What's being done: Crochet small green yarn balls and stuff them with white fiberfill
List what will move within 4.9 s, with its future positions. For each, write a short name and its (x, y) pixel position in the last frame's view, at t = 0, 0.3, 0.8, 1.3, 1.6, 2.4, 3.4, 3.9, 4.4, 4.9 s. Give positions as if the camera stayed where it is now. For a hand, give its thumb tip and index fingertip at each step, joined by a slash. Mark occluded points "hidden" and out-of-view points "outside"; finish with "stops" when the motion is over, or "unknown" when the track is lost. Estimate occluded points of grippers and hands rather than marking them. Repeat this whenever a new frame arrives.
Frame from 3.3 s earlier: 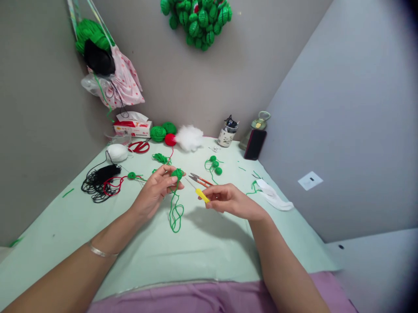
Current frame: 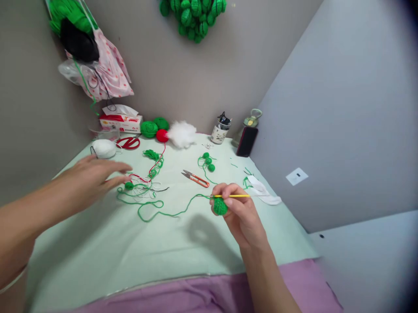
yellow-handled crochet hook: (235, 197) (231, 202) (229, 207) (225, 221) (230, 229) (228, 207) (228, 211) (230, 214) (231, 207) (238, 214)
unfinished green crochet ball with trailing yarn: (220, 206) (213, 214) (207, 204) (203, 205) (209, 211) (200, 207) (195, 219) (195, 219) (192, 220) (191, 221)
left hand: (134, 166)/(137, 178) (182, 168)/(179, 199) (194, 205)/(191, 209) (206, 212)/(192, 179) (211, 218)/(204, 187) (202, 209)/(192, 178) (201, 224)/(191, 179) (199, 225)/(188, 172) (198, 225)/(195, 178) (195, 227)/(198, 184)
right hand: (224, 198)/(225, 199) (217, 204)/(218, 205) (214, 200)/(211, 202) (209, 207)/(206, 200) (216, 214)/(216, 205) (216, 203)/(214, 195) (213, 209)/(207, 206) (217, 212)/(208, 210) (220, 206)/(211, 211) (216, 216)/(205, 223)

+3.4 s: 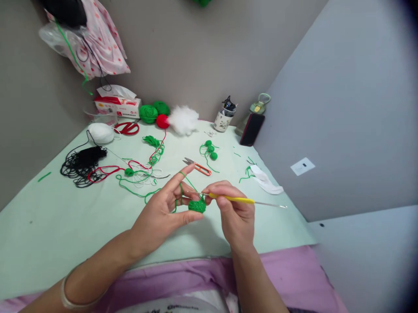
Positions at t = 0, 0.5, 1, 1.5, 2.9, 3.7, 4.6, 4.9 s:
yellow-handled crochet hook: (234, 199) (236, 202) (238, 195) (244, 203) (245, 204) (239, 224) (237, 205) (238, 204)
unfinished green crochet ball with trailing yarn: (197, 206) (197, 207) (195, 207) (193, 209) (194, 211) (202, 213) (200, 215) (195, 213)
left hand: (204, 212)/(194, 165) (202, 213)/(190, 158) (201, 212)/(198, 164) (197, 214)/(201, 170) (197, 215)/(203, 176) (201, 210)/(205, 183) (202, 212)/(207, 187) (201, 220)/(202, 187)
right hand: (218, 197)/(211, 193) (222, 200)/(212, 197) (225, 194)/(215, 199) (221, 204)/(208, 210) (229, 201)/(220, 204) (214, 210)/(207, 203) (222, 203)/(213, 205) (220, 203)/(213, 204)

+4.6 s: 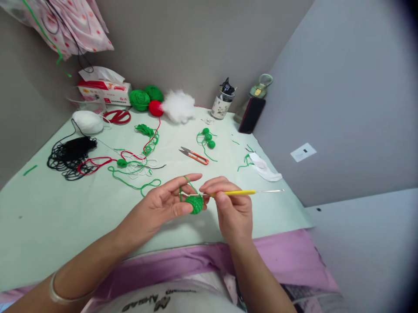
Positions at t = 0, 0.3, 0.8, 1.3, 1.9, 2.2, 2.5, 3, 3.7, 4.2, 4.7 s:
yellow-handled crochet hook: (235, 193) (235, 192) (239, 188) (241, 191) (236, 208) (209, 242) (243, 218) (234, 186) (240, 187) (234, 185) (237, 198)
unfinished green crochet ball with trailing yarn: (195, 204) (190, 202) (188, 204) (186, 202) (187, 201) (193, 198) (190, 200) (190, 201) (189, 199) (190, 203) (188, 203)
left hand: (197, 202)/(202, 175) (196, 210)/(197, 175) (195, 210)/(199, 179) (193, 209)/(200, 177) (195, 207)/(198, 179) (198, 198)/(195, 173) (195, 200)/(195, 171) (194, 203)/(195, 170) (191, 197)/(198, 178) (197, 210)/(199, 175) (193, 209)/(200, 179)
right hand: (218, 192)/(208, 193) (216, 191)/(208, 193) (221, 191)/(209, 196) (219, 192)/(206, 197) (207, 206)/(194, 204) (196, 211)/(182, 215) (212, 207)/(206, 200) (222, 186)/(210, 190) (228, 186)/(218, 191) (220, 187)/(210, 191) (210, 200)/(199, 204)

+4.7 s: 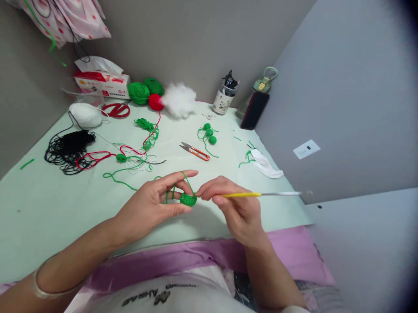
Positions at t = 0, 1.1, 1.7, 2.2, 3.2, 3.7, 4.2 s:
yellow-handled crochet hook: (240, 195) (242, 187) (234, 193) (241, 199) (234, 181) (233, 195) hidden
left hand: (194, 206)/(200, 175) (194, 207)/(200, 171) (196, 198)/(197, 165) (190, 194)/(198, 169) (196, 207)/(204, 177) (192, 210)/(202, 183) (196, 195)/(197, 173)
right hand: (211, 197)/(201, 200) (226, 188)/(217, 190) (213, 190)/(203, 190) (218, 192)/(209, 188) (221, 183)/(210, 188) (209, 198)/(199, 200) unknown

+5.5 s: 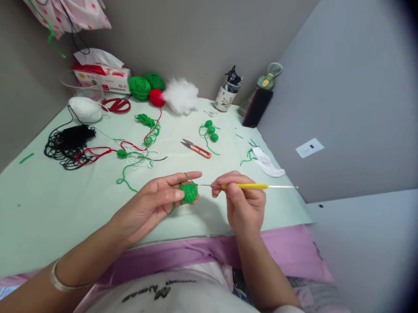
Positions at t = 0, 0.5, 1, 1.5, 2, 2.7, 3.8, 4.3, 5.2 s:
yellow-handled crochet hook: (246, 186) (238, 191) (236, 178) (238, 194) (213, 230) (244, 185) (241, 182) (240, 190) (229, 222)
unfinished green crochet ball with trailing yarn: (189, 192) (197, 200) (191, 201) (190, 201) (194, 188) (189, 197) (188, 202) (193, 197) (191, 191)
left hand: (190, 191)/(201, 173) (204, 207)/(206, 174) (201, 210)/(208, 189) (198, 211)/(200, 196) (193, 186)/(197, 169) (191, 201)/(201, 176) (187, 190)/(205, 181) (202, 206)/(208, 176) (200, 193)/(201, 171)
right hand: (229, 183)/(219, 183) (214, 191)/(204, 189) (222, 183)/(211, 188) (215, 197)/(204, 198) (200, 202)/(187, 199) (228, 185)/(219, 185) (231, 180)/(221, 187) (219, 190)/(208, 190) (204, 204)/(193, 200)

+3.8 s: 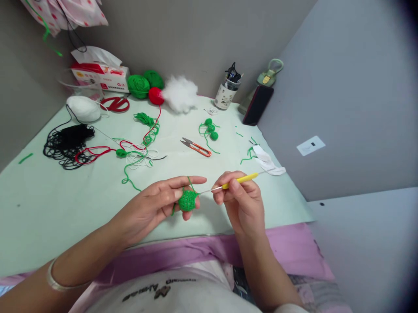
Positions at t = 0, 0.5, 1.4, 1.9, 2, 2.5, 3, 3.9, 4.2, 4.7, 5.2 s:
yellow-handled crochet hook: (240, 180) (240, 188) (229, 221) (220, 236) (240, 225) (247, 194) (235, 181) (239, 202) (239, 181) (244, 180) (238, 195)
unfinished green crochet ball with trailing yarn: (187, 201) (192, 196) (191, 190) (194, 192) (194, 192) (187, 195) (189, 196) (198, 199) (194, 197) stops
left hand: (186, 189)/(204, 180) (201, 205)/(208, 175) (199, 192)/(200, 169) (199, 188)/(206, 173) (197, 188)/(205, 170) (194, 199)/(203, 173) (192, 200)/(202, 173) (204, 202)/(206, 174) (205, 202)/(207, 170) (201, 201)/(210, 172) (200, 200)/(210, 181)
right hand: (230, 179)/(221, 185) (218, 188)/(208, 188) (204, 202)/(192, 199) (201, 205)/(187, 204) (214, 205)/(203, 201) (225, 192)/(217, 192) (225, 179)/(218, 184) (211, 196)/(203, 191) (223, 183)/(214, 187) (225, 185)/(214, 189) (212, 197)/(200, 197)

